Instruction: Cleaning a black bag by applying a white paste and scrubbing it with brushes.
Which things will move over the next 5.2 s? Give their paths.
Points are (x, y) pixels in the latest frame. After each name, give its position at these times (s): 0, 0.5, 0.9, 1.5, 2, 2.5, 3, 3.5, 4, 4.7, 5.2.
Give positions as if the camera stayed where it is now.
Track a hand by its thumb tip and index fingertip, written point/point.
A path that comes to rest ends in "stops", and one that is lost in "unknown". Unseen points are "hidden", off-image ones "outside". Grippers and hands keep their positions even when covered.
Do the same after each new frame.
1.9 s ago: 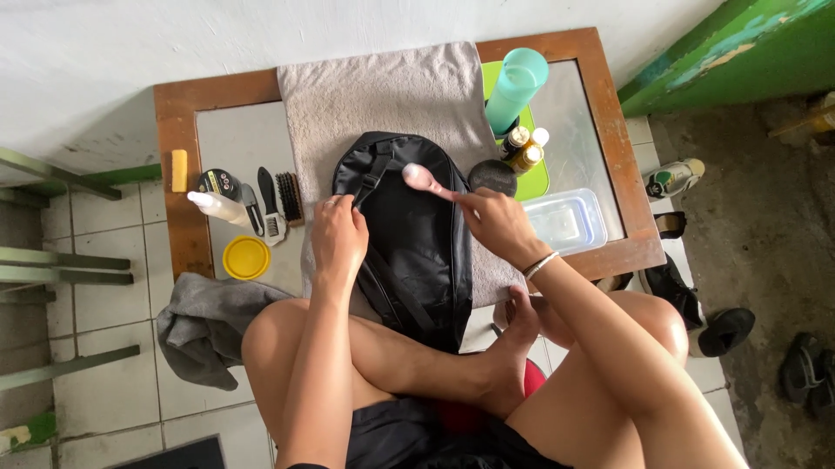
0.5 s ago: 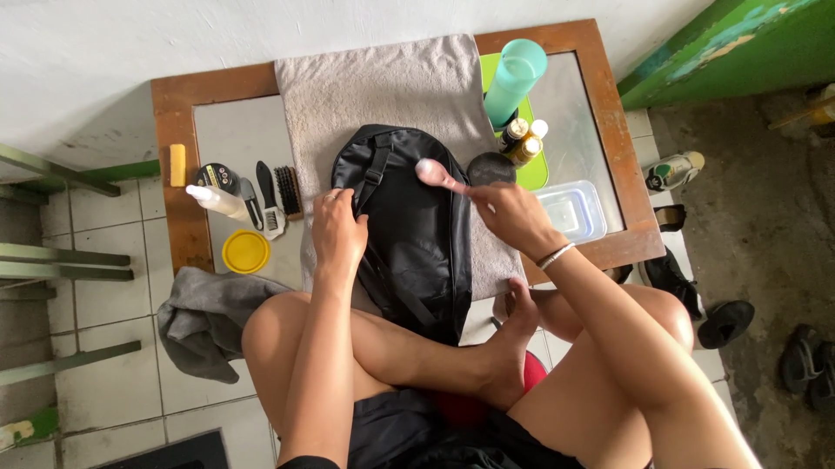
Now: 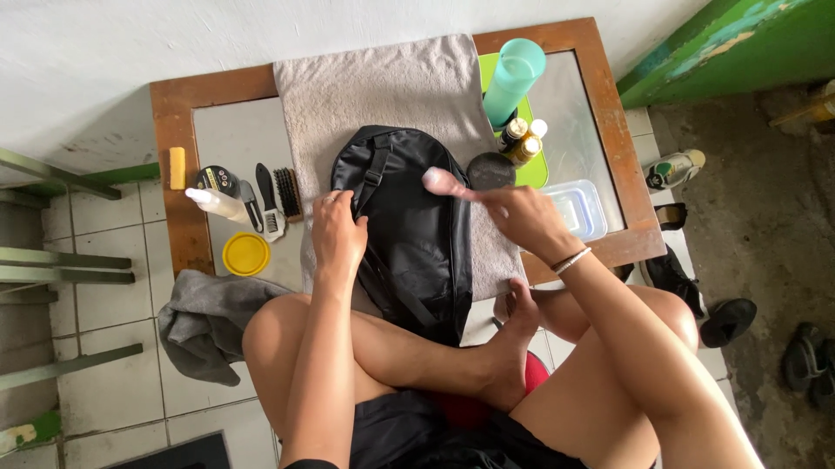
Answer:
pink brush: (450, 186) (441, 178) (444, 191) (410, 186) (380, 190) (376, 198) (376, 192) (373, 187) (380, 188) (386, 199) (405, 183)
left hand: (366, 221)/(350, 197) (354, 210)/(352, 197) (352, 207)/(352, 196) (356, 201)/(347, 198) (357, 201)/(345, 196) (364, 202)/(353, 197) (362, 207)/(354, 198) (369, 204)/(358, 194) (363, 198)/(352, 191) stops
right hand: (493, 205)/(479, 199) (479, 203)/(470, 195) (481, 209)/(475, 204) (445, 205)/(436, 199) (417, 210)/(409, 201) (408, 211)/(401, 208) (411, 206)/(401, 200) (407, 199)/(400, 195) (421, 197)/(413, 193) (424, 214)/(419, 207) (445, 197)/(443, 193)

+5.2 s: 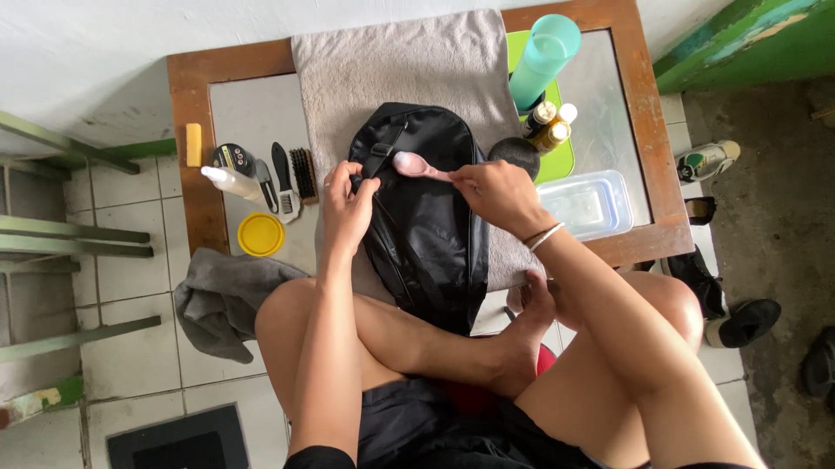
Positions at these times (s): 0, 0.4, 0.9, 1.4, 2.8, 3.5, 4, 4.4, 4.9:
pink brush: (421, 168) (424, 177) (430, 174) (442, 171) (564, 220) (571, 212) (550, 219) (534, 191) (417, 170)
right hand: (462, 184)/(460, 180) (464, 192)/(463, 186) (470, 190)/(465, 185) (481, 189)/(478, 182) (582, 252)/(577, 244) (593, 244)/(583, 234) (578, 254)/(570, 243) (562, 235)/(554, 222) (441, 208)/(436, 194)

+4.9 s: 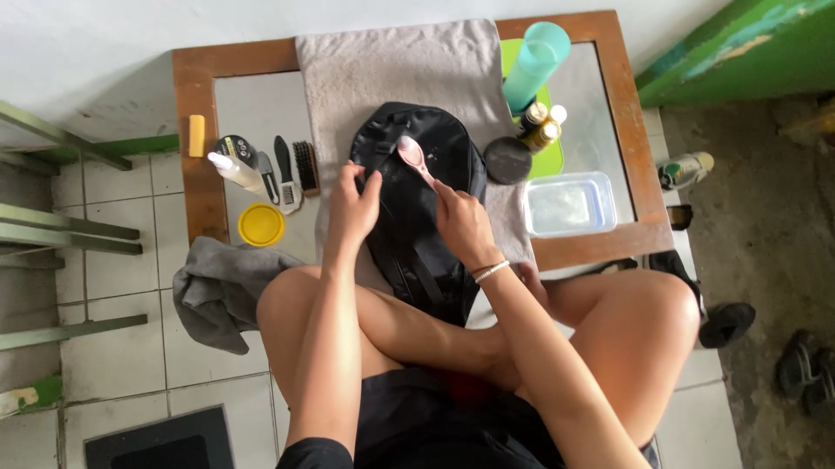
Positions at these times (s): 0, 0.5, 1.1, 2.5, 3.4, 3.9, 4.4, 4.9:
pink brush: (417, 162) (423, 159) (432, 168) (442, 143) (457, 147) (450, 154) (442, 160) (440, 172)
right hand: (441, 198)/(435, 186) (445, 195)/(436, 186) (450, 205)/(444, 198) (461, 174)/(450, 168) (471, 183)/(462, 173) (468, 189)/(459, 177) (463, 197)/(450, 180) (461, 206)/(454, 196)

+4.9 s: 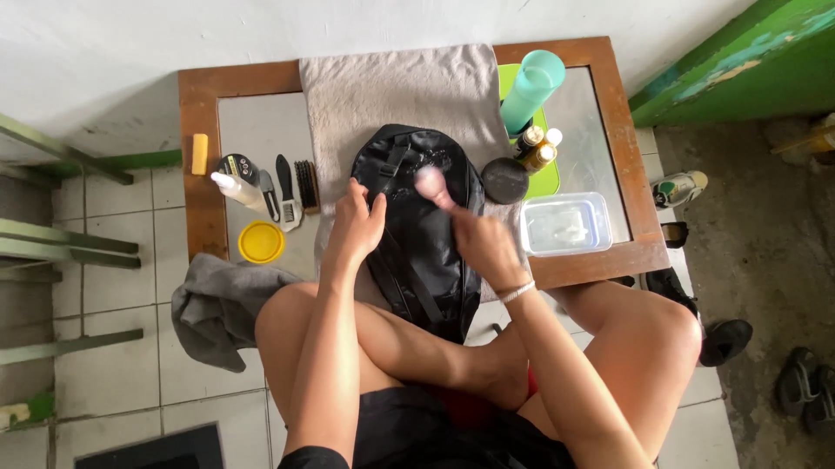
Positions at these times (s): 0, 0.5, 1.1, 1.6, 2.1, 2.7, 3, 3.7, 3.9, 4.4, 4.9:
pink brush: (437, 191) (442, 203) (453, 200) (415, 214) (400, 222) (392, 199) (386, 201) (434, 166) (434, 173) (441, 195) (456, 180)
left hand: (379, 196)/(355, 186) (378, 197)/(356, 188) (376, 194)/(357, 188) (377, 197)/(358, 189) (382, 195)/(367, 201) (374, 193)/(360, 198) (378, 192)/(364, 198) (385, 191)/(369, 197) stops
right hand: (458, 225)/(451, 215) (469, 235)/(455, 223) (477, 233)/(467, 222) (448, 242)/(435, 230) (434, 236)/(418, 229) (419, 227)/(410, 217) (413, 223)/(400, 214) (460, 198)/(446, 185) (461, 203)/(448, 195) (469, 220)/(447, 202) (474, 218)/(462, 199)

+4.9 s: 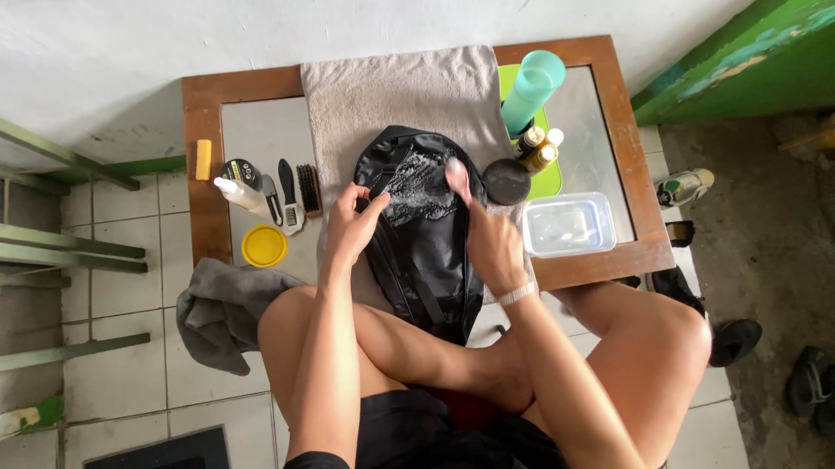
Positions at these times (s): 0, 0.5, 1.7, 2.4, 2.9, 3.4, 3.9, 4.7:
pink brush: (461, 184) (418, 180) (389, 216) (387, 215) (394, 207) (402, 205) (411, 207) (413, 169)
right hand: (478, 222)/(467, 203) (435, 215)/(428, 207) (418, 243)/(403, 236) (417, 241)/(400, 231) (413, 232)/(405, 224) (424, 237)/(410, 219) (435, 244)/(419, 225) (432, 213)/(424, 183)

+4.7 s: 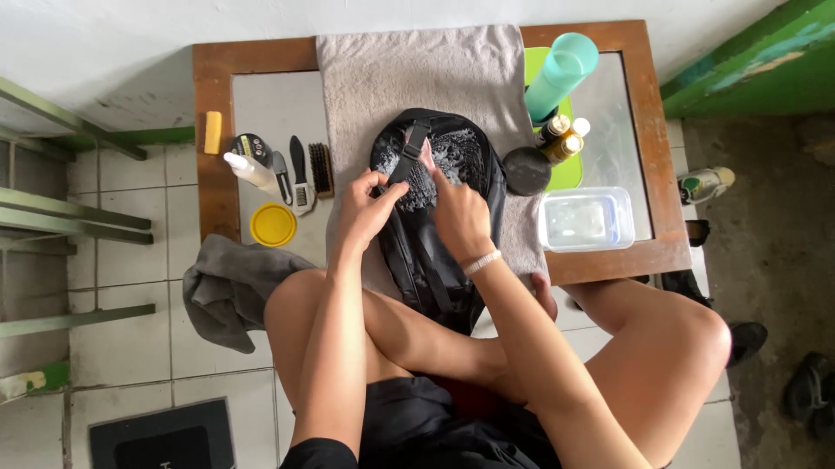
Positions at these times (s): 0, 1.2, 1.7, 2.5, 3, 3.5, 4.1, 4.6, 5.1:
pink brush: (427, 156) (475, 184) (479, 172) (474, 180) (461, 180) (448, 177) (421, 175) (410, 128) (393, 145)
left hand: (407, 187)/(394, 195) (410, 190)/(397, 197) (411, 191)/(397, 196) (415, 191)/(401, 197) (412, 195)/(399, 201) (411, 197)/(400, 203) (410, 196)/(399, 199) (410, 199)/(399, 207) (414, 203)/(398, 215)
right hand: (443, 203)/(436, 172) (486, 231)/(483, 203) (484, 213)/(484, 192) (478, 234)/(480, 200) (469, 241)/(468, 204) (456, 229)/(451, 199) (440, 224)/(428, 186) (438, 190)/(429, 159) (427, 189)/(426, 189)

